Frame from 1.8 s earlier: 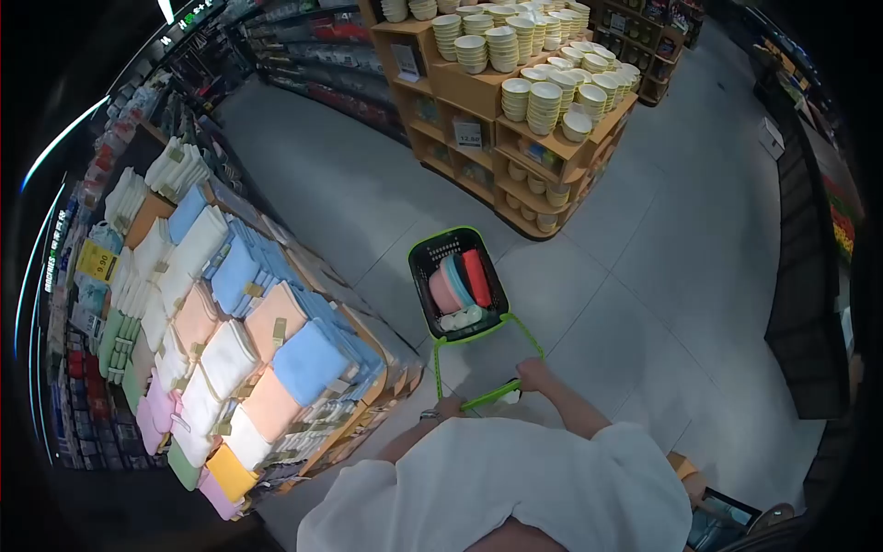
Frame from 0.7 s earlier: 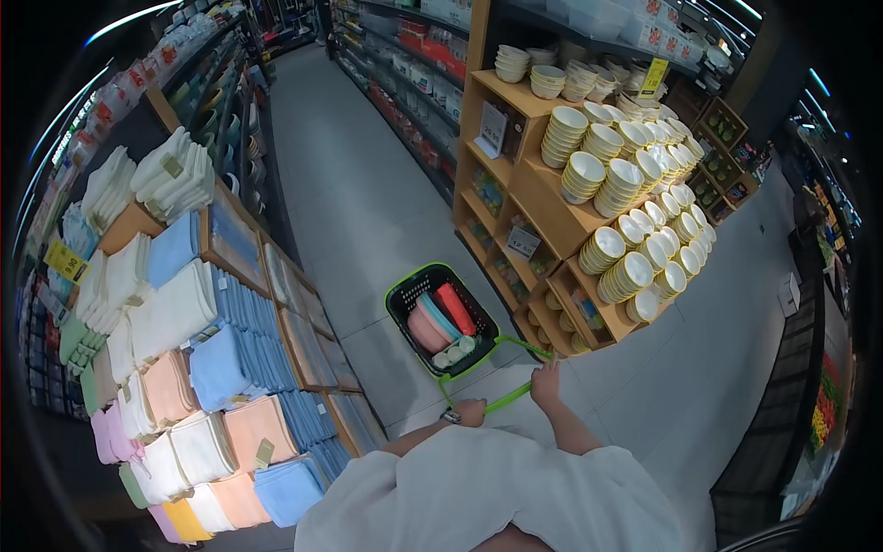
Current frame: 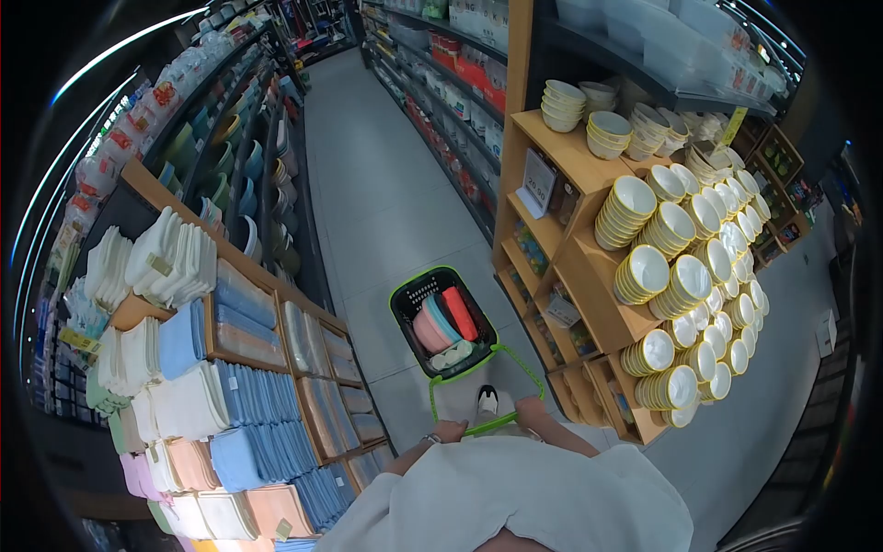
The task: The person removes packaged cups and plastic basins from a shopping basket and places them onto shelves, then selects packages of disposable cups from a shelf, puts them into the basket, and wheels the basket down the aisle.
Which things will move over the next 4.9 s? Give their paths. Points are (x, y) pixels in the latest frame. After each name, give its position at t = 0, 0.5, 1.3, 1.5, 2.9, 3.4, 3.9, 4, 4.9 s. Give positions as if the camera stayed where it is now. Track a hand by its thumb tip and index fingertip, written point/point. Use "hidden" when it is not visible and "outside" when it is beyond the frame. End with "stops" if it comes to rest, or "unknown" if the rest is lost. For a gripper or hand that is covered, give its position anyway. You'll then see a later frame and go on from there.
black shopping basket with green handle: (443, 324) (425, 262) (388, 213) (384, 205) (391, 129) (381, 116) (382, 113) (385, 112) (395, 105)
green pack of paper cups: (451, 356) (427, 308) (407, 268) (402, 260) (406, 188) (405, 172) (403, 170) (404, 171) hidden
red pack of paper cups: (459, 313) (442, 271) (428, 236) (426, 232) (422, 168) (418, 152) stops
stack of pink and blue plastic basins: (435, 323) (419, 258) (376, 206) (372, 197) (383, 121) (370, 109) (372, 104) (375, 103) (391, 96)
left hand: (459, 431)/(463, 423) (420, 373)/(416, 368) (360, 286)/(358, 289) (348, 269)/(345, 272) (382, 167)/(377, 167) (371, 133)/(368, 136) (376, 122)/(374, 125) (382, 118)/(380, 122) (366, 113)/(363, 115)
right hand: (522, 417)/(523, 412) (477, 353)/(477, 350) (406, 288)/(412, 283) (387, 270)/(393, 266) (422, 150)/(421, 149) (410, 127)/(416, 121) (414, 112)/(415, 112) (419, 112)/(421, 109) (397, 103)/(403, 99)

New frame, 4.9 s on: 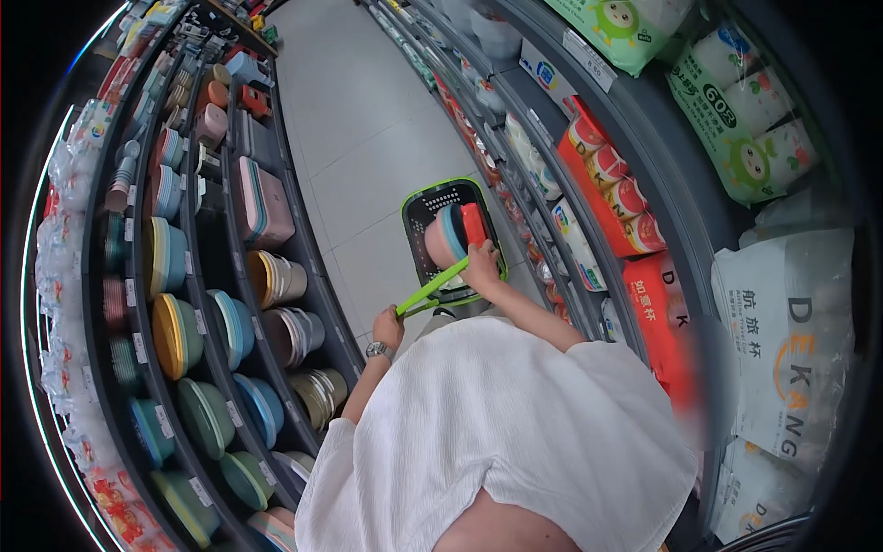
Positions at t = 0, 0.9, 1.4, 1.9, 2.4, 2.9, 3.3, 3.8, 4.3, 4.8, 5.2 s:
black shopping basket with green handle: (453, 241) (405, 202) (352, 165) (389, 171) (422, 185) (431, 205) stops
green pack of paper cups: hidden (446, 251) (449, 254) (449, 254) (449, 254) (449, 254) (452, 255) (443, 250) (409, 181) (380, 128) (357, 115)
red pack of paper cups: (472, 224) (454, 206) stops
stack of pink and blue plastic basins: (444, 237) (431, 216) stops
left hand: (402, 313)/(397, 314) (403, 304)/(401, 299) (367, 229)/(363, 226) (377, 187)/(373, 185) (389, 190)/(382, 192) (428, 240)/(427, 230) (437, 258)/(438, 241) (419, 253)/(418, 238) (380, 181)/(384, 189) (344, 109)/(357, 112) (315, 109)/(336, 110)
right hand: (462, 267)/(474, 250) (487, 277)/(494, 268) (452, 201)/(457, 185) (437, 253)/(439, 257) (451, 256)/(452, 261) (460, 235)/(468, 235) (453, 238)/(472, 240) (443, 241)/(463, 250) (412, 183)/(439, 177) (385, 140)/(420, 138) (373, 125)/(404, 120)

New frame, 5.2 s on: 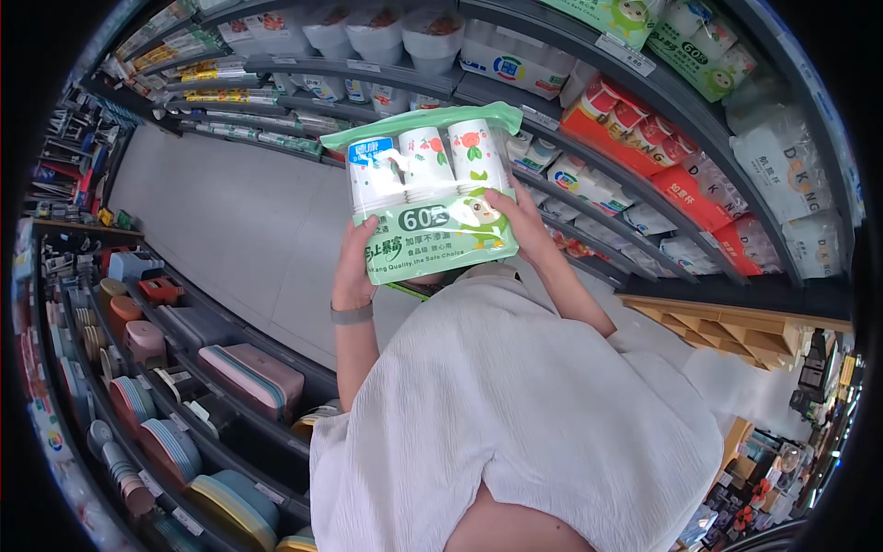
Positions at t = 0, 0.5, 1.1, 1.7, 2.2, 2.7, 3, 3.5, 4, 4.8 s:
green pack of paper cups: (429, 195) (443, 183) (471, 207) (588, 159) (613, 137) (663, 128) (713, 110) (716, 71) (714, 72) (707, 70)
left hand: (371, 216)/(385, 204) (391, 212)/(403, 193) (409, 202)/(423, 203) (562, 166)/(548, 133) (601, 138)/(572, 98) (644, 146)/(637, 88) (686, 104)/(690, 62) (703, 66)/(693, 26) (700, 61)/(703, 43) (511, 194)/(506, 188)
right hand: (486, 191)/(484, 172) (505, 180)/(498, 158) (523, 198)/(521, 200) (635, 189)/(643, 172) (660, 164)/(668, 142) (704, 174)/(723, 152) (747, 163)/(763, 155) (754, 110)/(778, 119) (749, 100)/(773, 96) (556, 197)/(554, 188)

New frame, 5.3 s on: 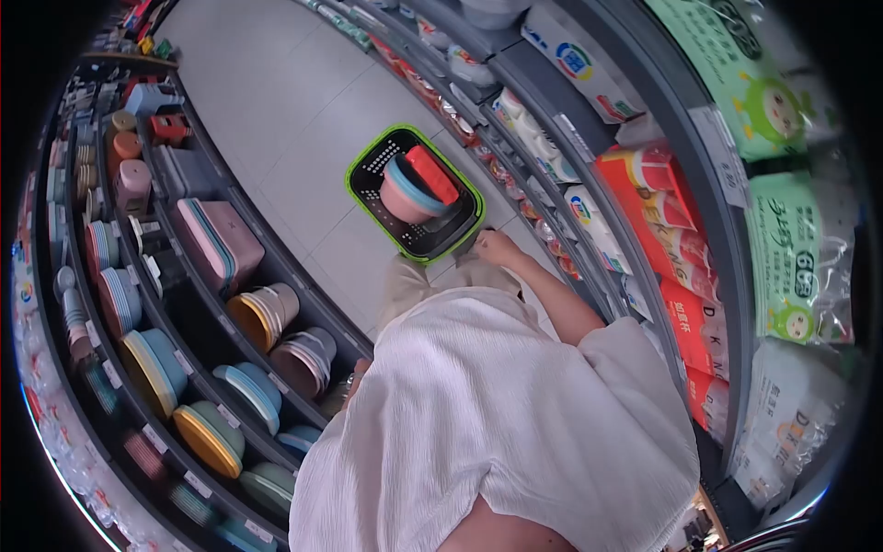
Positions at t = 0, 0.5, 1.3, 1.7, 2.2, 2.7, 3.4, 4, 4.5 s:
red pack of paper cups: (432, 174) (432, 174) (432, 174) (428, 169) (420, 173) (389, 207) (296, 153) (298, 150) (257, 164)
left hand: (376, 356)/(369, 361) (349, 274)/(349, 281) (399, 159)/(396, 155) (408, 149)/(400, 148) (394, 152)/(390, 151) (365, 217)/(351, 218) (249, 225)/(238, 211) (215, 199)/(252, 186) (217, 209)/(218, 192)
right hand: (477, 248)/(480, 243) (477, 247)/(477, 251) (443, 204)/(447, 203) (446, 180)/(450, 186) (447, 179)/(446, 188) (420, 224)/(401, 243) (372, 123)/(382, 87) (358, 136)/(371, 116) (305, 153)/(329, 131)

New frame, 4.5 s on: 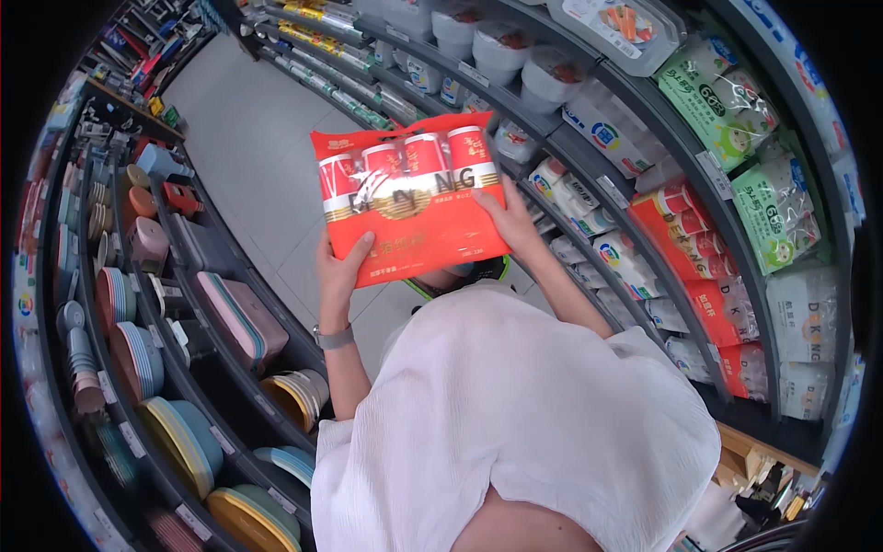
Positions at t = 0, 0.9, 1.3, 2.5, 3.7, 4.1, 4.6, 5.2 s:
black shopping basket with green handle: (455, 273) (455, 273) (455, 273) (455, 273) (455, 273) (455, 273) (455, 273) (431, 241)
red pack of paper cups: (411, 199) (505, 191) (549, 181) (600, 144) (598, 135) stops
left hand: (370, 233)/(359, 222) (465, 179)/(452, 175) (530, 157)/(510, 140) (576, 117)/(576, 107) (527, 142)/(531, 132) (391, 285)/(386, 288) (396, 347)/(393, 354) (357, 241)/(355, 244)
right hand: (477, 190)/(480, 179) (551, 206)/(565, 208) (597, 192)/(604, 201) (650, 176)/(676, 172) (630, 168)/(644, 159) (498, 186)/(498, 181) (495, 243)/(499, 251) (540, 327)/(547, 337)

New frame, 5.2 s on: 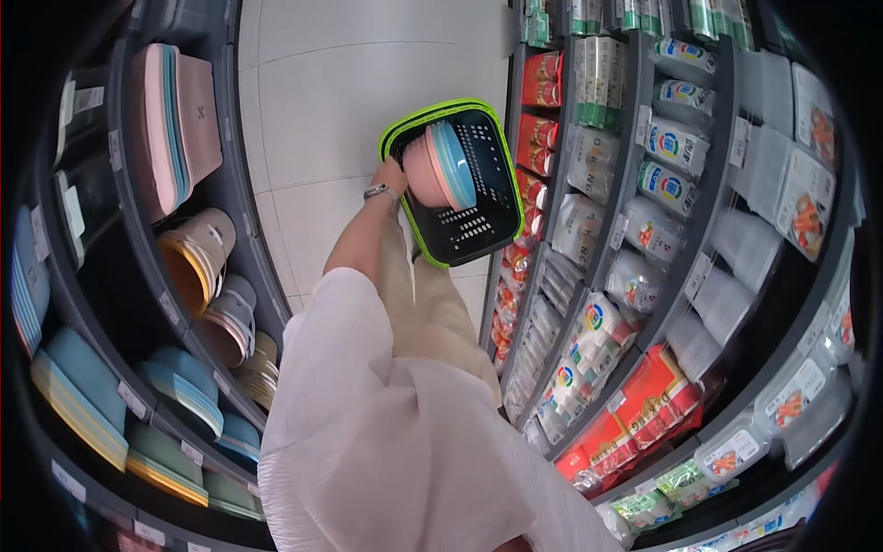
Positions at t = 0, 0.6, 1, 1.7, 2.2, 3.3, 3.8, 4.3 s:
black shopping basket with green handle: (451, 182) (455, 184) (454, 194) (463, 262) (420, 308) (337, 264) (308, 250) (291, 222)
stack of pink and blue plastic basins: (439, 167) (439, 167) (439, 167) (430, 177) (410, 193) (338, 188) (309, 155) (303, 138)
left hand: (400, 173)/(393, 169) (402, 147)/(390, 140) (453, 219)/(446, 211) (454, 383)/(447, 376) (353, 406)/(348, 403) (398, 409)/(394, 402) (362, 403)/(350, 396) (351, 396)/(332, 389)
right hand: (496, 430)/(493, 436) (491, 431)/(488, 439) (530, 360)/(533, 358) (517, 384)/(530, 361) (421, 420)/(424, 404) (461, 387)/(460, 380) (409, 369)/(412, 359) (388, 359)/(388, 345)

